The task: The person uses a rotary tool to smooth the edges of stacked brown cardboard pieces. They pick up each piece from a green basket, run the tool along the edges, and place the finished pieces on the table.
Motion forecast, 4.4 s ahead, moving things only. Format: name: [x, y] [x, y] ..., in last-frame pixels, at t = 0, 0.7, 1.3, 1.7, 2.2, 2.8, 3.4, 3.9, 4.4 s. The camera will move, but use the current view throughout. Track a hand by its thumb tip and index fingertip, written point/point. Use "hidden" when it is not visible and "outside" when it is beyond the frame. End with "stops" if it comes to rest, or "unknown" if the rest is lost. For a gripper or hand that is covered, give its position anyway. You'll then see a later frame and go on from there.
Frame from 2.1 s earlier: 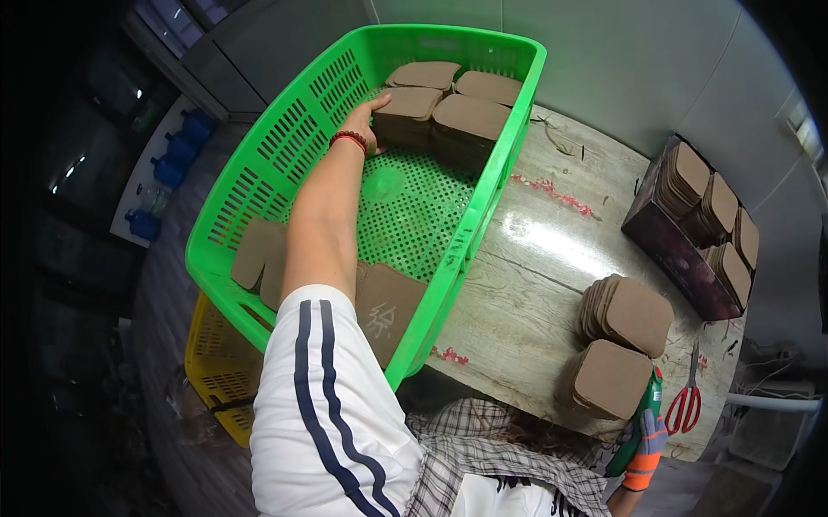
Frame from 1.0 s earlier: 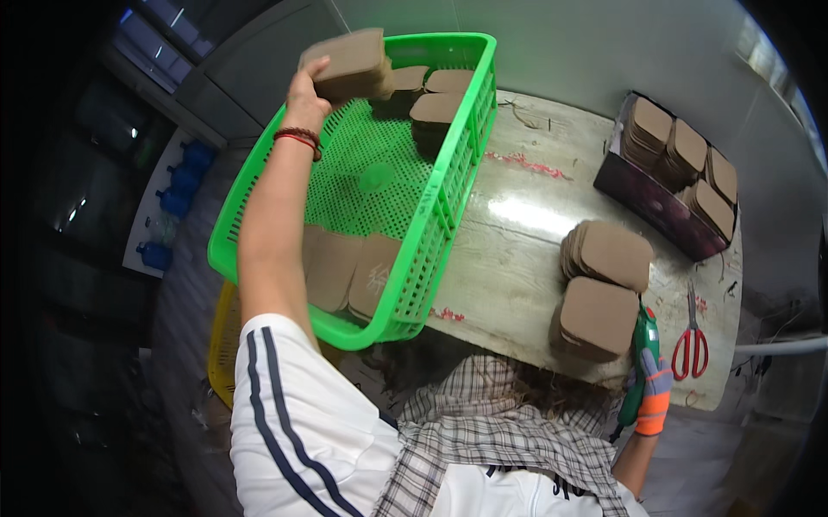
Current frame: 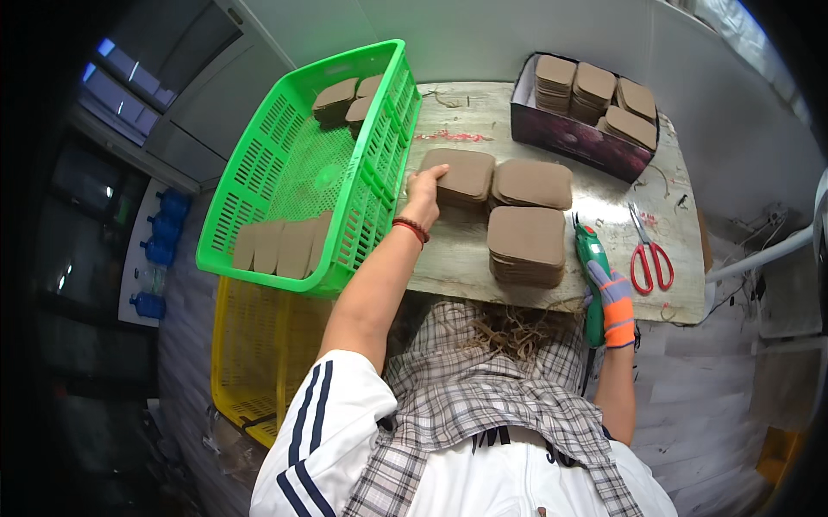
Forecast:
stack of brown cardboard pieces: [459, 176] [473, 161] stops
stack of brown cardboard pieces: [358, 115] [358, 115] [367, 110] [373, 109] [376, 107] [336, 148] [451, 219] [480, 194] [475, 199]
green electric trimming tool: [594, 269] [604, 282] [607, 280] [604, 281] [608, 282] [598, 273] [600, 267] [603, 272] [600, 275]
left hand: [442, 165]/[438, 168] [335, 109]/[333, 140] [369, 100]/[369, 114] [373, 105]/[376, 113] [374, 97]/[370, 103] [290, 141]/[301, 120] [435, 203]/[438, 198] [467, 187]/[432, 195] [526, 266]/[546, 235]
right hand: [592, 264]/[597, 272] [610, 275]/[611, 285] [612, 277]/[612, 288] [610, 280]/[610, 289] [608, 280]/[611, 288] [598, 260]/[604, 270] [602, 256]/[603, 265] [606, 256]/[607, 266] [599, 260]/[601, 267]

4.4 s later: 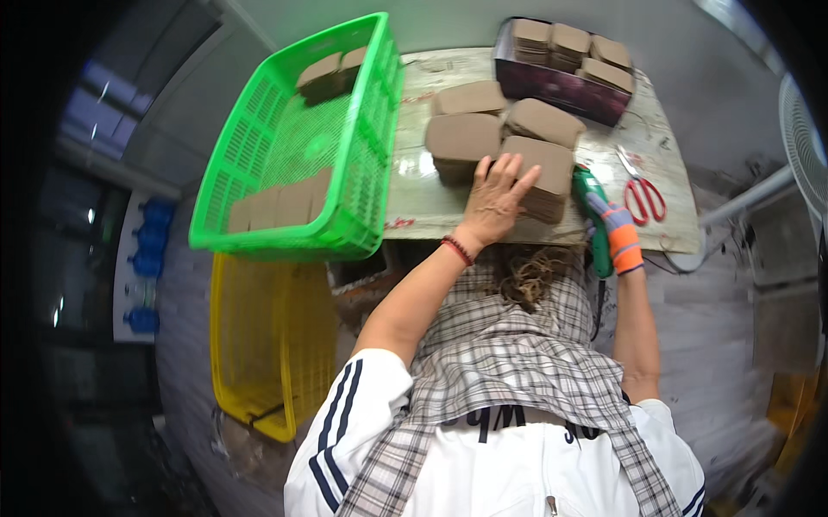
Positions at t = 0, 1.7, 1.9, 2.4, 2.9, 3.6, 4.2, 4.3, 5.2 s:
green electric trimming tool: [594, 211] [607, 262] [607, 261] [625, 257] [617, 266] [591, 274] [574, 284] [571, 284] [597, 272]
brown rounded cardboard piece: [538, 164] [536, 147] [544, 152] [566, 190] [543, 195] [510, 234] [493, 235] [494, 243] [453, 221]
left hand: [522, 206]/[538, 170] [541, 163]/[535, 149] [549, 170]/[540, 154] [566, 208]/[560, 191] [527, 206]/[531, 189] [497, 233]/[500, 217] [489, 220]/[491, 210] [494, 227]/[496, 218] [450, 187]/[438, 163]
right hand: [591, 195]/[594, 204] [599, 271]/[604, 260] [601, 271]/[605, 261] [618, 263]/[620, 255] [615, 280]/[617, 270] [589, 286]/[589, 276] [570, 298]/[571, 287] [568, 299]/[569, 287] [586, 284]/[595, 272]

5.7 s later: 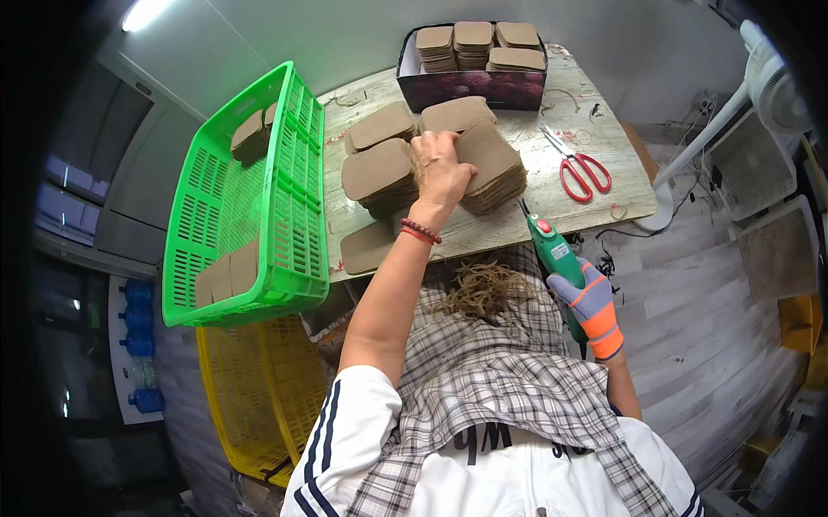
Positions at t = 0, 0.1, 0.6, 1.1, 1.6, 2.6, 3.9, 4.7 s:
green electric trimming tool: [560, 265] [563, 263] [559, 250] [568, 246] [561, 261] [529, 287] [558, 269] [565, 262]
brown rounded cardboard piece: [485, 155] [481, 151] [464, 155] [490, 186] [464, 211] [429, 250] [367, 249] [367, 249]
left hand: [470, 165]/[455, 135] [470, 167]/[452, 146] [468, 171]/[454, 157] [495, 204]/[486, 187] [450, 225]/[451, 201] [423, 235]/[419, 220] [471, 176]/[449, 160] [476, 170]/[455, 149]
right hand: [552, 279]/[562, 264] [552, 276]/[562, 263] [548, 269]/[555, 258] [556, 263]/[561, 255] [558, 285]/[561, 268] [528, 307]/[531, 289] [551, 285]/[558, 269] [559, 275]/[565, 269]

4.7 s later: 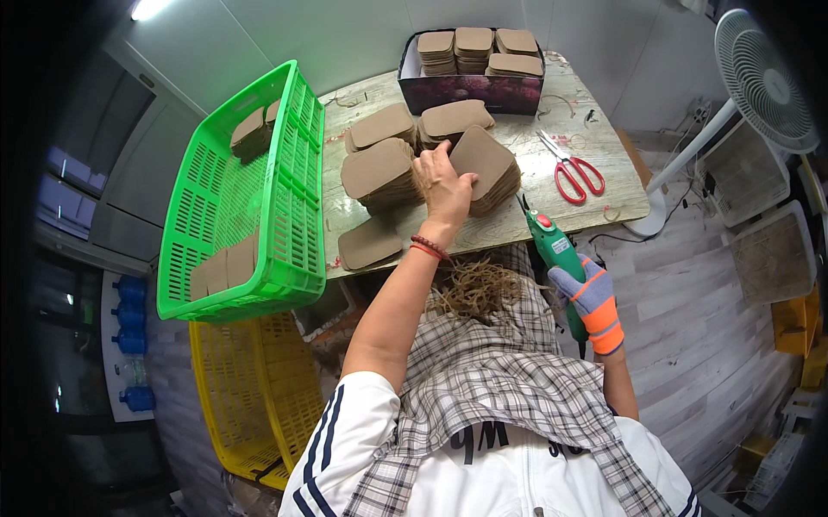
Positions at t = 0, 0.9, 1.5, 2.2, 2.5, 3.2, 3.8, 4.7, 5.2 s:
green electric trimming tool: [559, 261] [557, 249] [570, 248] [544, 264] [534, 274] [508, 284] [541, 269] [559, 252] [561, 248]
brown rounded cardboard piece: [481, 159] [479, 165] [479, 199] [452, 241] [429, 237] [447, 293] [371, 240] stops
brown rounded cardboard piece: hidden hidden hidden [474, 166] [474, 166] [474, 166] [474, 166] [466, 149] [486, 166]
left hand: [473, 170]/[453, 150] [481, 179]/[472, 165] [468, 211]/[464, 191] [445, 239]/[446, 223] [426, 222]/[421, 207] [458, 274]/[464, 248] [380, 225]/[368, 208] [468, 164]/[457, 149] [491, 185]/[480, 166]
right hand: [552, 273]/[559, 268] [548, 267]/[554, 257] [564, 268]/[567, 260] [538, 284]/[542, 268] [531, 293]/[534, 282] [505, 304]/[508, 286] [537, 286]/[542, 271] [551, 269]/[557, 263] [553, 265]/[558, 259]

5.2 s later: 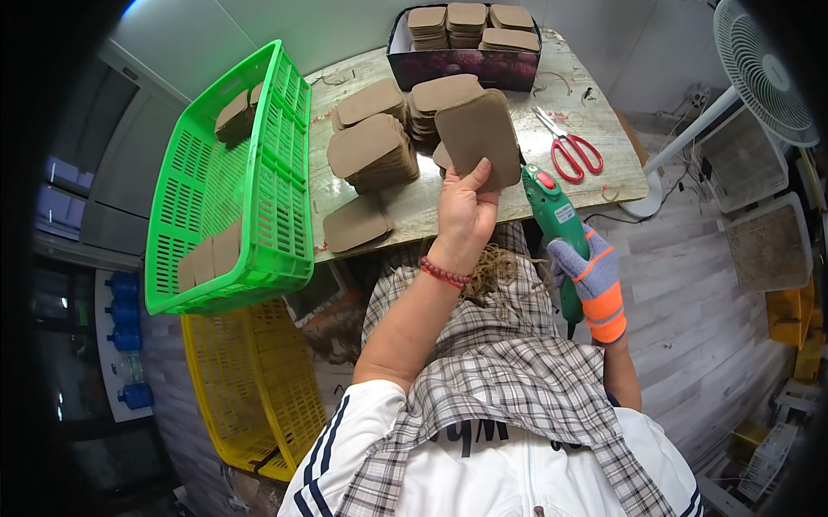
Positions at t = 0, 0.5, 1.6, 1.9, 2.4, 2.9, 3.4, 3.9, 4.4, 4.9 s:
green electric trimming tool: [559, 227] [570, 228] [526, 259] [518, 263] [526, 251] [546, 242] [558, 238] [557, 228] [561, 226] [562, 233]
brown rounded cardboard piece: [479, 141] [479, 176] [420, 215] [433, 240] [360, 221] [353, 222] stops
brown rounded cardboard piece: hidden hidden [466, 146] [466, 146] [466, 146] [466, 146] [479, 134] [462, 132] [485, 160] [468, 182]
left hand: [484, 161]/[472, 141] [470, 193]/[468, 168] [409, 200]/[405, 184] [432, 224]/[433, 209] [345, 220]/[338, 208] [437, 168]/[427, 154] [469, 149]/[451, 143] [467, 148]/[453, 133] [490, 176]/[478, 159] [457, 198]/[456, 173]
right hand: [551, 245]/[556, 239] [567, 245]/[568, 238] [528, 279]/[528, 266] [516, 285]/[518, 268] [522, 272]/[526, 256] [541, 260]/[546, 250] [554, 253]/[557, 249] [550, 247]/[555, 238] [552, 242]/[558, 238] [556, 254]/[561, 241]

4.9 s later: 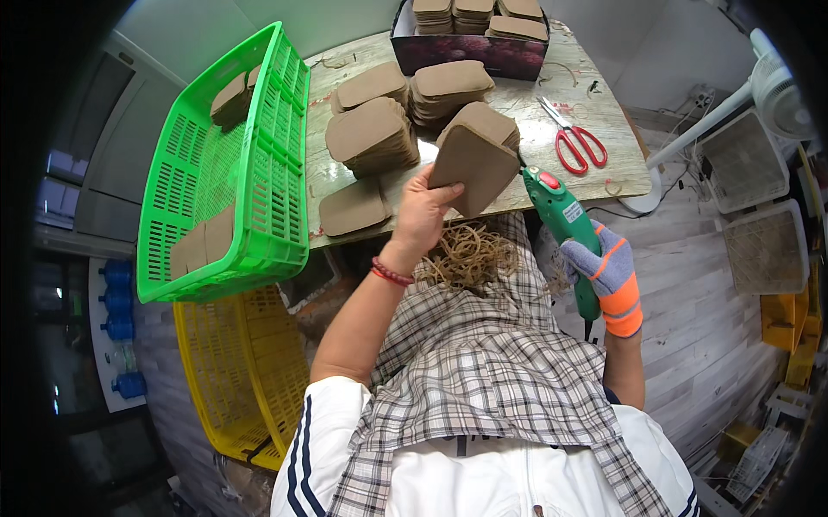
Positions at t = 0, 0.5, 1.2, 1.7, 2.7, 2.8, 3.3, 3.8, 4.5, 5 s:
green electric trimming tool: [568, 226] [548, 238] [528, 252] [511, 251] [554, 236] [558, 235] [559, 226] [562, 220] [566, 229] [551, 232]
brown rounded cardboard piece: [474, 169] [462, 206] [427, 209] [448, 254] [350, 205] stops
brown rounded cardboard piece: hidden [478, 133] [478, 133] [478, 133] [478, 133] [482, 132] [459, 116] [479, 135] [473, 167] [475, 205]
left hand: [461, 186]/[460, 160] [447, 215]/[457, 192] [423, 196]/[420, 179] [447, 237]/[461, 185] [471, 146]/[443, 122] [473, 145]/[448, 125] [465, 133]/[450, 117] [489, 153]/[476, 133] [460, 183]/[462, 157] [457, 216]/[467, 192]
right hand: [562, 247]/[566, 234] [541, 261]/[546, 240] [525, 273]/[528, 257] [508, 275]/[511, 254] [546, 252]/[555, 238] [549, 250]/[558, 237] [550, 244]/[556, 235] [552, 239]/[557, 231] [560, 251]/[564, 238] [545, 256]/[552, 239]

